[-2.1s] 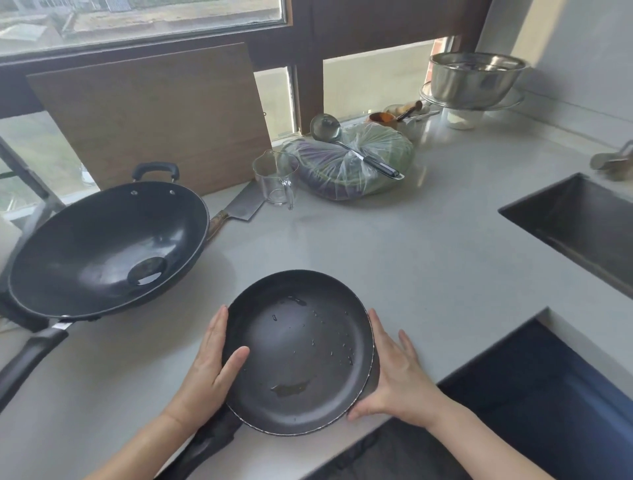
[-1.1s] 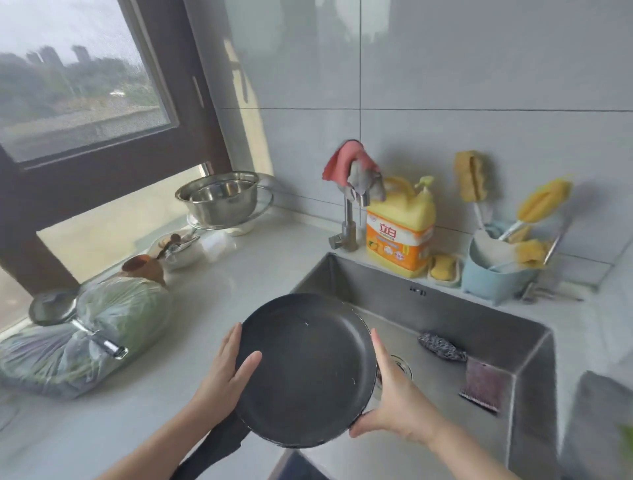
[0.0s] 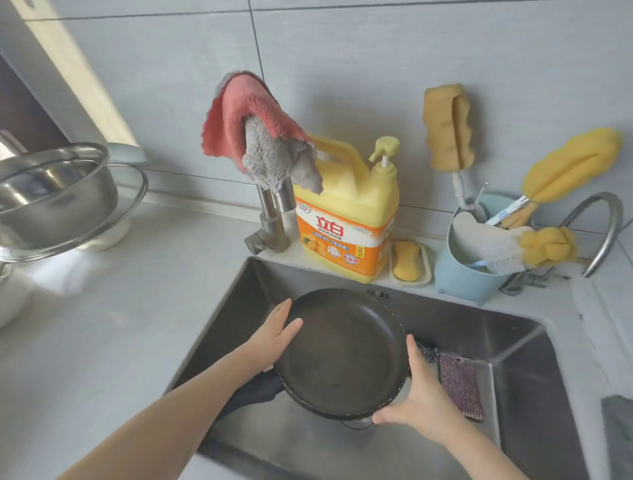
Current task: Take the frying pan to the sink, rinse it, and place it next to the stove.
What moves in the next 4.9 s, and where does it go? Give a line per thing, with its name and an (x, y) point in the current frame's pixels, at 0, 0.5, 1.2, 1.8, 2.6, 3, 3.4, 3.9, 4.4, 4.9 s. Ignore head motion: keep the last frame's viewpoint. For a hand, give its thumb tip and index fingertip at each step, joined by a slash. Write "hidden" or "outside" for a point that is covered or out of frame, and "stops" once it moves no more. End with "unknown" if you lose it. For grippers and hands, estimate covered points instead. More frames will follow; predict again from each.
small black frying pan: (343, 353) (356, 375) (332, 370) (335, 372) stops
left hand: (299, 318)/(290, 298) (320, 335)/(313, 318) (308, 338)/(295, 321) (274, 285)/(265, 264) (272, 254)/(273, 237) (265, 253)/(272, 240) (257, 255)/(266, 243) (275, 290)/(267, 264) (294, 406)/(284, 338) (296, 413)/(297, 335)
right hand: (373, 417)/(405, 330) (374, 453)/(412, 359) (344, 421)/(394, 360) (356, 406)/(385, 350) (363, 412)/(386, 347) (363, 416)/(388, 349) (362, 415)/(389, 349) (361, 414)/(389, 348) (370, 424)/(395, 345) (366, 421)/(392, 344)

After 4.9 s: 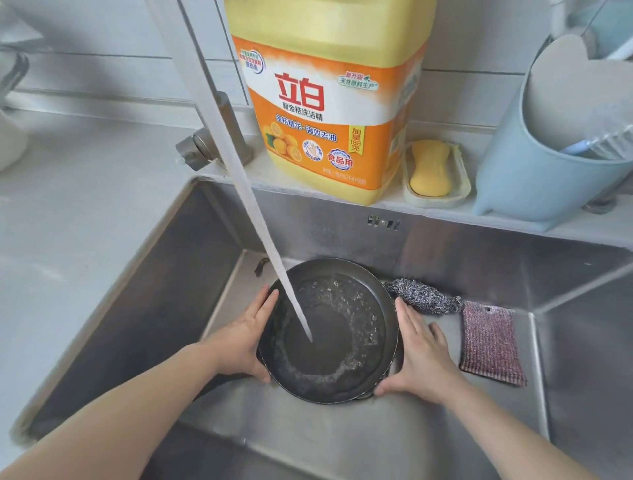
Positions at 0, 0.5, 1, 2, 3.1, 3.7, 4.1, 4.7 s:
small black frying pan: (328, 331) (331, 331) (331, 331) (331, 331) (325, 321) (350, 288) (327, 279) (270, 252)
left hand: (274, 382)/(275, 285) (274, 381)/(280, 286) (276, 380)/(282, 284) (278, 376)/(278, 284) (248, 378)/(267, 249) (257, 342)/(267, 253) (239, 330)/(237, 250) (234, 341)/(179, 238)
right hand: (367, 393)/(402, 292) (368, 397)/(401, 293) (367, 398)/(401, 295) (369, 396)/(402, 291) (375, 415)/(421, 289) (395, 383)/(466, 263) (394, 348)/(460, 248) (353, 326)/(374, 159)

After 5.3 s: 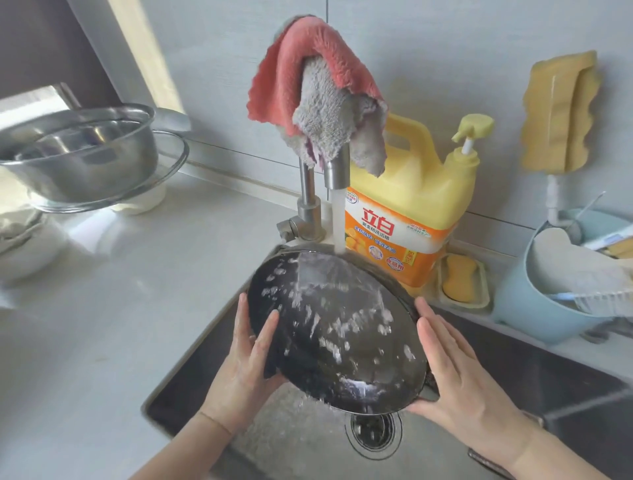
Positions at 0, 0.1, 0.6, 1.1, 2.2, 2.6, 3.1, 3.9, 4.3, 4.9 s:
small black frying pan: (337, 332) (336, 331) (324, 326) (370, 344) (363, 399) (361, 396) (360, 391) (356, 391) (351, 393) (362, 379)
left hand: (290, 382)/(277, 306) (289, 383)/(278, 308) (284, 377)/(271, 306) (311, 387)/(306, 311) (310, 414)/(322, 343) (314, 420)/(311, 338) (309, 423)/(301, 341) (309, 435)/(303, 348) (298, 419)/(301, 333) (305, 420)/(301, 320)
right hand: (397, 417)/(407, 306) (396, 414)/(408, 305) (381, 401)/(388, 298) (421, 422)/(453, 326) (384, 472)/(430, 376) (385, 471)/(422, 379) (382, 462)/(425, 370) (387, 463)/(420, 372) (391, 474)/(417, 376) (389, 465)/(445, 356)

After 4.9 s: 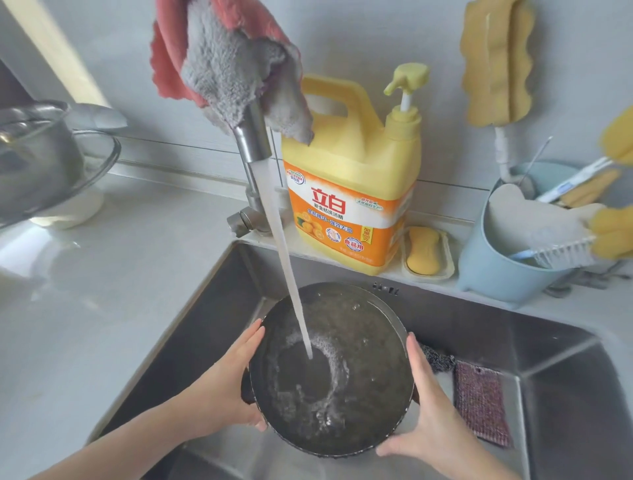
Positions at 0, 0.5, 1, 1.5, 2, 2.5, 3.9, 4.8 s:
small black frying pan: (332, 370) (336, 366) (340, 364) (331, 362) (331, 333) (323, 322) (336, 321) (412, 409)
left hand: (275, 425)/(264, 318) (276, 412)/(269, 302) (279, 420)/(267, 309) (271, 410)/(249, 310) (267, 388)/(239, 320) (258, 383)/(211, 319) (268, 387)/(240, 326) (355, 450)/(360, 371)
right hand: (368, 456)/(415, 332) (367, 472)/(418, 339) (379, 470)/(424, 334) (355, 449)/(413, 336) (377, 415)/(407, 320) (362, 374)/(426, 292) (385, 365)/(445, 295) (473, 475)/(490, 394)

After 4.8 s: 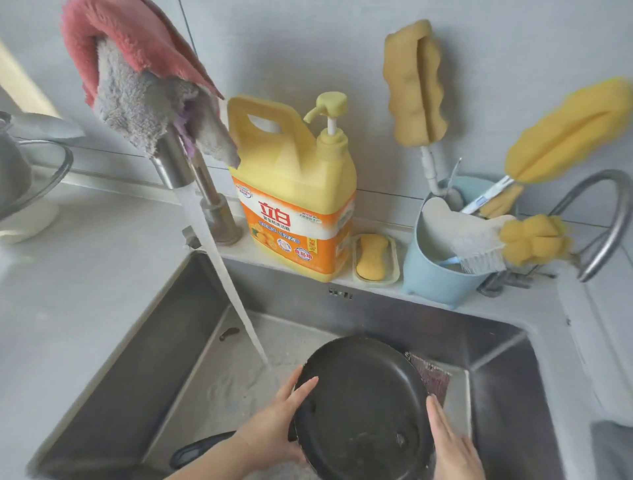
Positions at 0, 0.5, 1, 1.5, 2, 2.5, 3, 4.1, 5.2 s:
small black frying pan: (363, 409) (362, 416) (354, 415) (351, 419) (351, 420) (352, 420) (351, 419) (349, 416) (326, 383)
left hand: (311, 451)/(317, 375) (313, 456)/(309, 369) (305, 454)/(295, 368) (305, 447)/(298, 378) (196, 261)/(205, 257) (200, 237)/(210, 247) (262, 322)/(233, 287) (302, 464)/(293, 366) (265, 434)/(257, 330)
right hand: (414, 467)/(432, 390) outside/(442, 395) outside/(435, 395) outside/(429, 396) outside/(430, 395) outside/(427, 396) outside/(427, 396) outside/(426, 389) outside/(430, 362)

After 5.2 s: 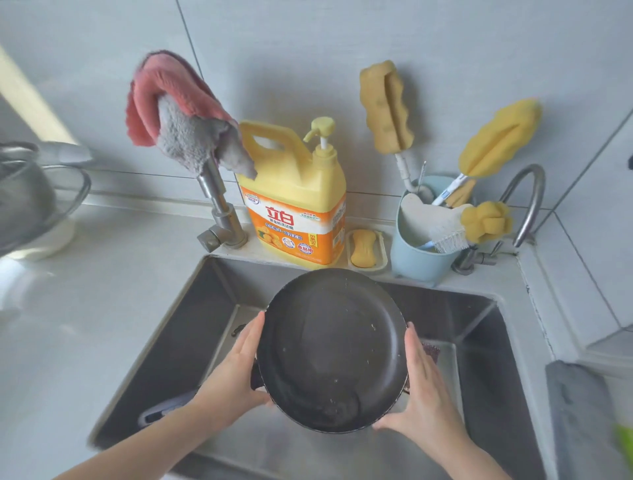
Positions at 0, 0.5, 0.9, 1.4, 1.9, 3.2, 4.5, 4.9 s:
small black frying pan: (332, 350) (336, 329) (332, 289) (339, 224) (342, 87) (364, 83) (363, 267) (350, 289)
left hand: (284, 398)/(272, 312) (286, 382)/(255, 300) (277, 350)/(226, 269) (249, 299)/(169, 224) (217, 210)/(50, 66) (256, 214)/(139, 6) (258, 351)/(251, 212) (246, 349)/(257, 221)
right hand: (365, 430)/(414, 325) (372, 405)/(423, 301) (381, 356)/(434, 258) (404, 282)/(505, 194) (442, 187)/(618, 30) (437, 245)/outside (471, 399)/(504, 180) (433, 403)/(489, 222)

